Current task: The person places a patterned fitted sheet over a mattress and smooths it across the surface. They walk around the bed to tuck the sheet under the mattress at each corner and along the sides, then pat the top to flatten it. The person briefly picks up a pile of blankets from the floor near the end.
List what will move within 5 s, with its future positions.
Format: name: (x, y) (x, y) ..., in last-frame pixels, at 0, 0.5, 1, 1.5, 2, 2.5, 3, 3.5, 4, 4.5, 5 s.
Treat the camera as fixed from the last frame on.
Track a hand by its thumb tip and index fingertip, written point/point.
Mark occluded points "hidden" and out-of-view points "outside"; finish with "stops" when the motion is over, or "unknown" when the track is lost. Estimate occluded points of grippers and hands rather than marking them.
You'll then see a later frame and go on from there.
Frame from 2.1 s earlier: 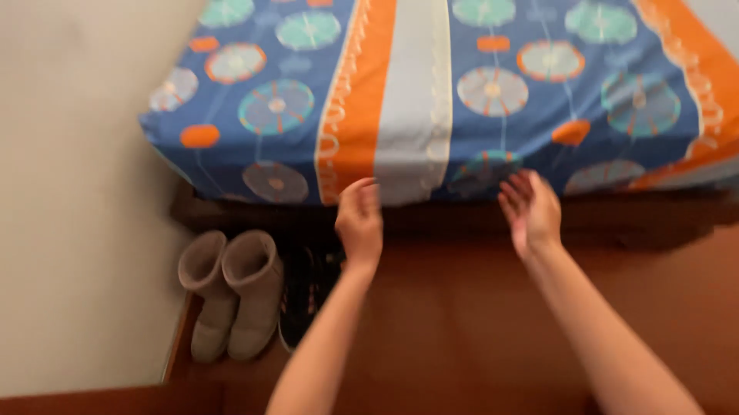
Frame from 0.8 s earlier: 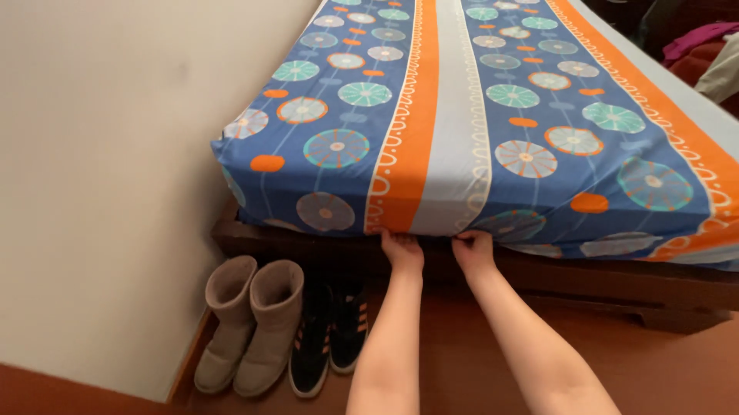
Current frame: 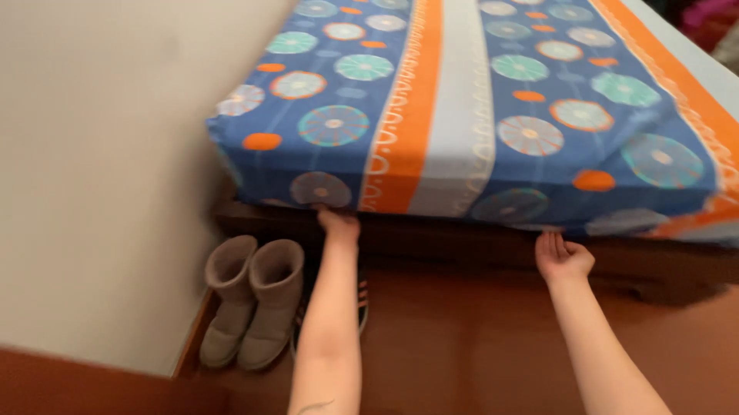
blue and orange patterned fitted sheet: (462, 98) (443, 105) (422, 119) (421, 126) (421, 128) (434, 128) (447, 132) (442, 133) (445, 123) (451, 109) (443, 115)
left hand: (308, 199)/(329, 188) (402, 233)/(405, 228) (475, 239)/(474, 234) (475, 244)/(475, 238) (458, 236)/(463, 236) (454, 231)/(471, 222) (385, 232)/(405, 223) (319, 238)/(332, 224) (357, 258)/(361, 247) (420, 254)/(393, 232) (409, 258)/(388, 244)
right hand: (563, 243)/(557, 236) (575, 236)/(555, 235) (568, 241)/(549, 235) (572, 255)/(571, 261) (564, 239)/(540, 247) (555, 229)/(554, 217) (578, 246)/(557, 225) (620, 242)/(597, 219) (648, 243)/(621, 228) (579, 252)/(554, 244) (480, 271)/(480, 247)

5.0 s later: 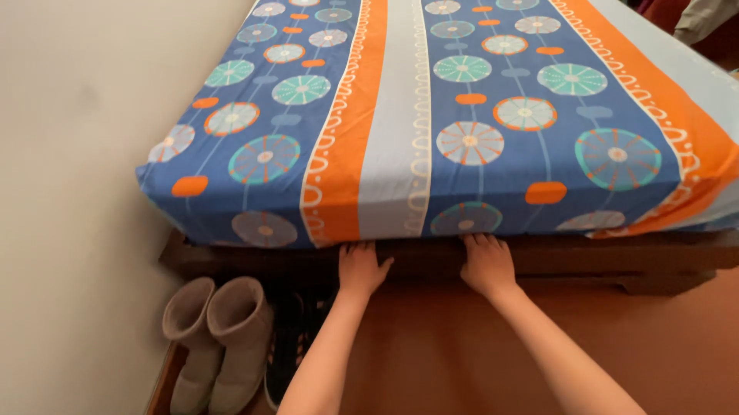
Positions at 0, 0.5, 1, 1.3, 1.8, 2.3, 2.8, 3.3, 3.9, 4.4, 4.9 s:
blue and orange patterned fitted sheet: (421, 104) (408, 17) (409, 1) outside (399, 30) (412, 29) (390, 95) stops
left hand: (393, 256)/(372, 243) (412, 230)/(391, 242) (382, 144)/(368, 114) (377, 137)/(366, 111) (370, 142)/(364, 119) (379, 142)/(375, 120) outside unknown
right hand: (467, 262)/(466, 237) (442, 234)/(430, 229) (429, 145)/(439, 107) (428, 155)/(435, 123) (426, 165)/(431, 132) (441, 141)/(442, 125) outside unknown

